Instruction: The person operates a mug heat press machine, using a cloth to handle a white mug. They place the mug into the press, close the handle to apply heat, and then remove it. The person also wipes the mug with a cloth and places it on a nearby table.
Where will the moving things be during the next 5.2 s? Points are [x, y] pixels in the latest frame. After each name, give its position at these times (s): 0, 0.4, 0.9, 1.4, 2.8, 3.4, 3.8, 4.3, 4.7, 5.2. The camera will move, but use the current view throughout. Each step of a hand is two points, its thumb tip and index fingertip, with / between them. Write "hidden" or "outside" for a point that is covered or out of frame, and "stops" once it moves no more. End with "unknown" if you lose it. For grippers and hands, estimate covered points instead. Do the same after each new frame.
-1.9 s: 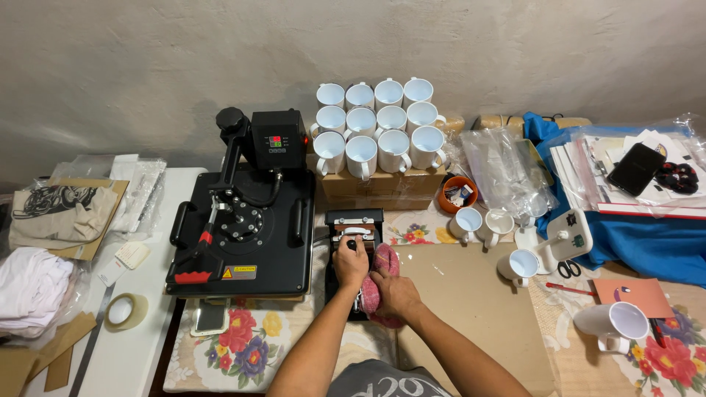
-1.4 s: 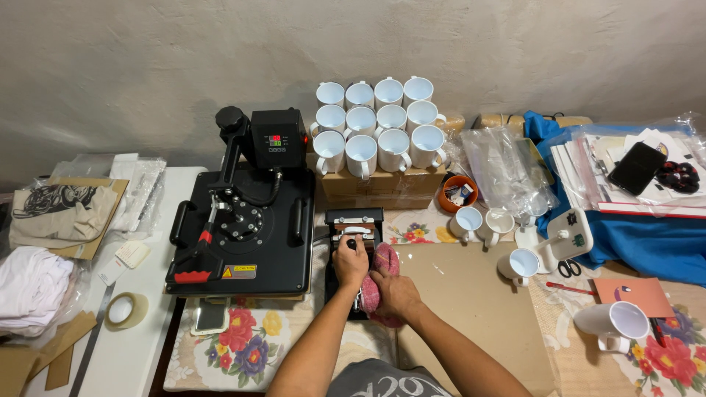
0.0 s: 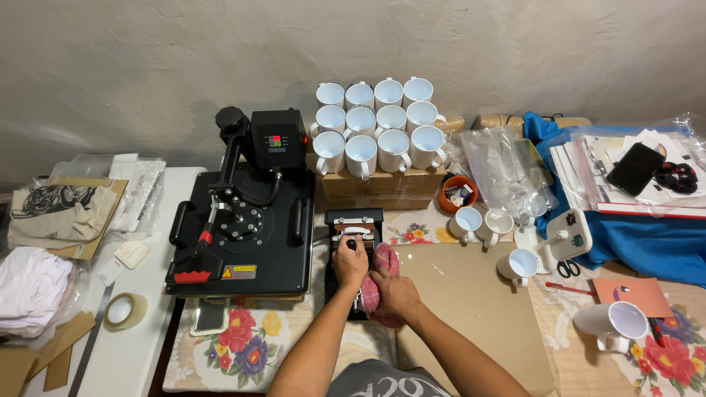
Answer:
right hand: [379, 314]/[370, 276] [378, 315]/[370, 277] [379, 314]/[370, 276] [378, 315]/[370, 276] [373, 315]/[375, 278] [379, 287]/[373, 274] [370, 304]/[370, 269] [374, 313]/[372, 277] [378, 285]/[372, 276] [371, 312]/[371, 277]

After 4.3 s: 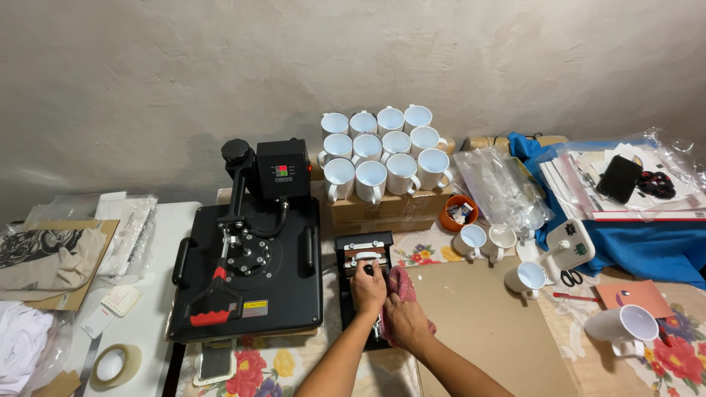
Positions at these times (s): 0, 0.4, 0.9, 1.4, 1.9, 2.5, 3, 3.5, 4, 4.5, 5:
right hand: [394, 341]/[388, 303] [395, 311]/[387, 302] [391, 340]/[387, 303] [391, 334]/[389, 305] [394, 323]/[389, 304] [390, 343]/[389, 304] stops

